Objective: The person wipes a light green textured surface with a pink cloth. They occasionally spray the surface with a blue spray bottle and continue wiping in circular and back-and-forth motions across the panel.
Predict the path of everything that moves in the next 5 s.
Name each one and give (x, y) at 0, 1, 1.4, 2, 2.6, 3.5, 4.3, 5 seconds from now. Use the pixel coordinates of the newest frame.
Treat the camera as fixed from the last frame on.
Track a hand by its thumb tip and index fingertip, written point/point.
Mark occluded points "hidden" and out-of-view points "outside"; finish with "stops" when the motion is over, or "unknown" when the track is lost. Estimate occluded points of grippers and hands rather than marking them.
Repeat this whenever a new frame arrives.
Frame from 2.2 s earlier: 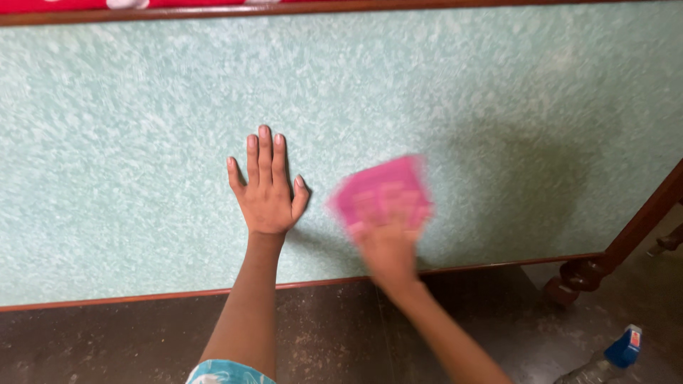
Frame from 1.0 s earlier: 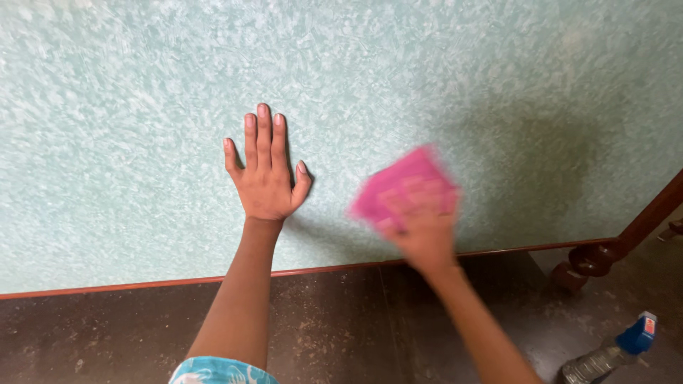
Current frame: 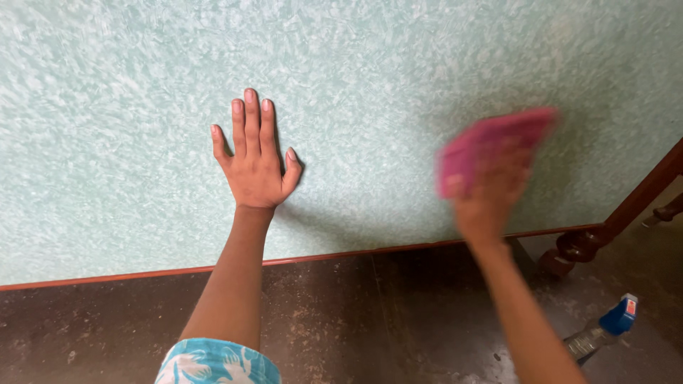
pink cloth: (493, 149) (562, 139) (543, 120) (625, 192) (617, 184) (605, 210) (647, 166) (671, 103)
left hand: (288, 147)/(264, 101) (296, 142)/(268, 96) (433, 149)/(471, 110) (427, 147)/(456, 113) stops
right hand: (454, 176)/(490, 142) (524, 168)/(564, 135) (494, 146)/(530, 112) (611, 182)/(629, 186) (599, 179)/(622, 185) (601, 188)/(588, 191) (638, 157)/(636, 163) (642, 110)/(681, 100)

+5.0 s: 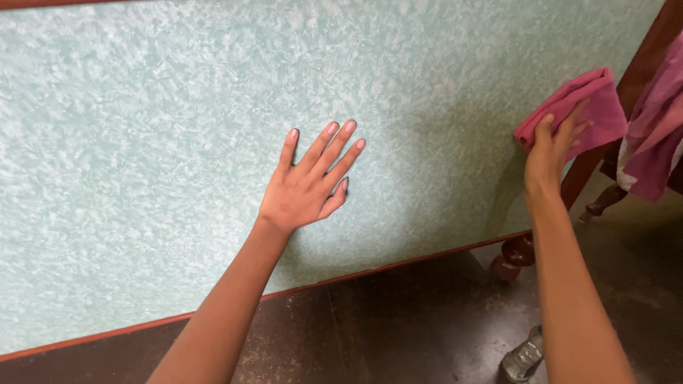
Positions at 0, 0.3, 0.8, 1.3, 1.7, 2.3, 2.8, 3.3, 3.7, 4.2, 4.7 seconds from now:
pink cloth: (574, 114) (536, 225) (409, 240) (292, 262) (496, 218) (398, 239) (449, 226) (481, 222) (306, 264) (539, 216) (367, 210)
left hand: (342, 176)/(360, 141) (341, 177)/(361, 144) (337, 188)/(359, 145) (229, 241)/(231, 200) (228, 238)/(231, 201) (224, 236)/(228, 198) (224, 237)/(228, 198) (223, 234)/(227, 199) (224, 237)/(228, 201) (226, 236)/(232, 201) (228, 236)/(233, 202)
right hand: (550, 122)/(584, 110) (523, 214)/(543, 216) (388, 234)/(415, 237) (267, 262)/(305, 252) (483, 210)/(505, 212) (380, 232)/(411, 235) (440, 214)/(455, 218) (456, 221)/(476, 215) (275, 258)/(320, 250) (530, 206)/(549, 211) (333, 219)/(364, 196)

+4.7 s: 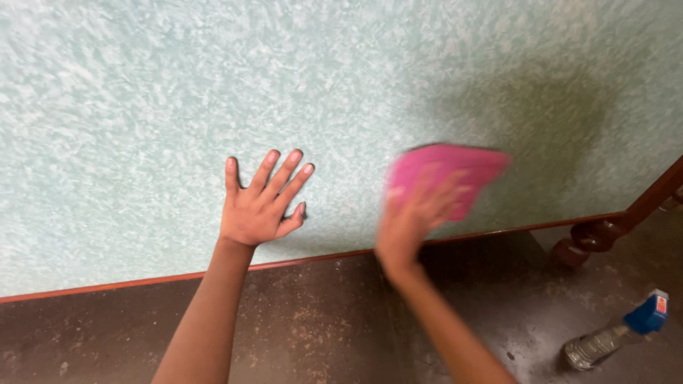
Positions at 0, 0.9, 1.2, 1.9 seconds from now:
pink cloth: (443, 180) (650, 125) (413, 161) (661, 107)
right hand: (404, 188)/(442, 166) (619, 120)/(665, 115) (375, 190)/(395, 151) (611, 131)/(679, 100)

